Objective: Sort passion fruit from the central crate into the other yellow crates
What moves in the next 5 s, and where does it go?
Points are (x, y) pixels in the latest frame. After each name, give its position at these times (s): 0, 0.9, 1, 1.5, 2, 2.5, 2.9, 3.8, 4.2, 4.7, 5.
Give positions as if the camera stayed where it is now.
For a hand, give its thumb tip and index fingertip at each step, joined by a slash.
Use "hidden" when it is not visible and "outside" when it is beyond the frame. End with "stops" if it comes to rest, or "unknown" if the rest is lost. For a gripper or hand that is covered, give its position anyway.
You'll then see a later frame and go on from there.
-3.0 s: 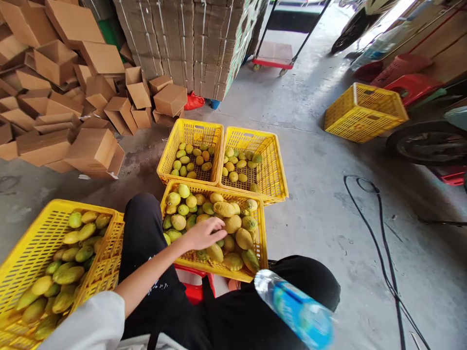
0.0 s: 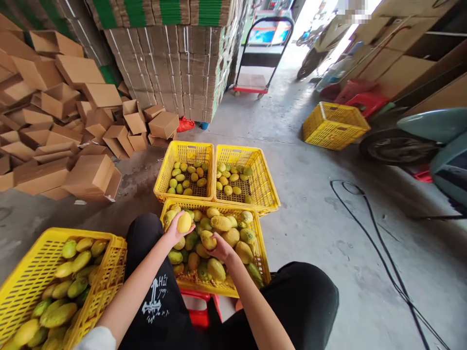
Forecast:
smooth yellow passion fruit: (184, 224) (181, 241) (181, 238) (176, 239) (186, 237) (185, 241) (190, 241) (184, 239) (188, 239) (188, 242) (191, 241)
speckled yellow-green passion fruit: hidden (239, 256) (235, 250) (243, 256) (232, 247) (236, 249) (240, 251) (237, 252) (235, 247) stops
left hand: (183, 213)/(187, 215) (180, 229)/(188, 230) (176, 230)/(184, 226) (173, 226)/(181, 228) (180, 227)/(189, 225) (181, 229)/(191, 227) (186, 229)/(194, 227) (181, 228)/(188, 230) (181, 230)/(191, 228) (186, 230)/(193, 232) (185, 231)/(196, 231)

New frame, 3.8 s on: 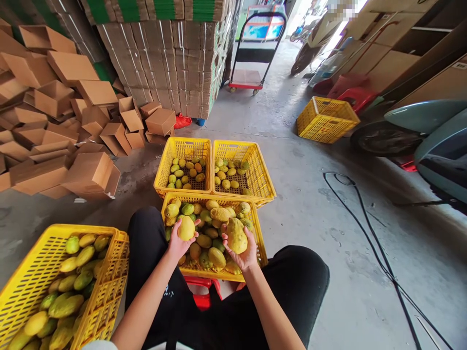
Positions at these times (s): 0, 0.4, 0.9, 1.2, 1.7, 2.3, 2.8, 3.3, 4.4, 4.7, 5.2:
speckled yellow-green passion fruit: (236, 236) (234, 233) (233, 236) (232, 233) (232, 237) (231, 233) (230, 233) (231, 238) (231, 234) (226, 230) (230, 236)
left hand: (183, 218)/(189, 220) (183, 220)/(192, 218) (187, 219)/(194, 221) (187, 221)/(197, 220) (187, 219)/(194, 221) (183, 219)/(192, 215) (186, 220)/(194, 219) (182, 219)/(189, 213) (190, 222)/(198, 223) (186, 221)/(195, 219) (191, 222)/(198, 224)

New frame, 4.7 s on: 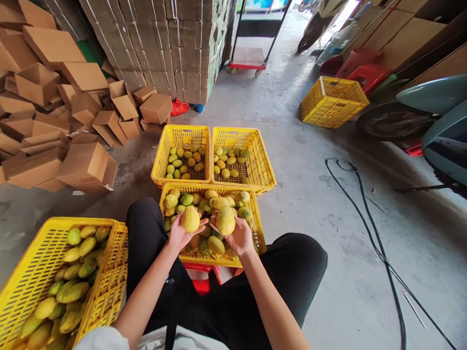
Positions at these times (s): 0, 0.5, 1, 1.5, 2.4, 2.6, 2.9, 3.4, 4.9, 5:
speckled yellow-green passion fruit: (225, 220) (229, 226) (234, 227) (228, 222) (227, 222) (237, 225) (227, 229) (233, 223) (222, 224) (223, 223)

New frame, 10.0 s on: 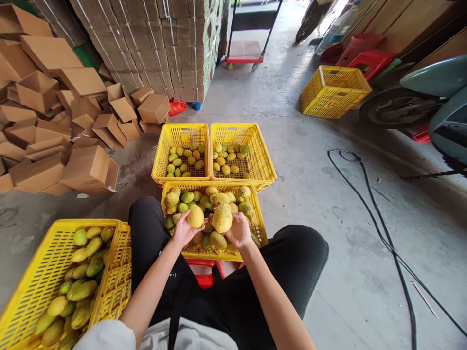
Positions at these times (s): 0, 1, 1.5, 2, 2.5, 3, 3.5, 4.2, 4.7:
speckled yellow-green passion fruit: (222, 218) (231, 220) (228, 219) (234, 221) (229, 215) (230, 221) (225, 216) (226, 214) (230, 219)
right hand: (230, 212)/(223, 205) (236, 208)/(227, 207) (235, 208)/(224, 206) (241, 206)/(231, 205) (239, 209)/(231, 204) (236, 207)/(228, 206) stops

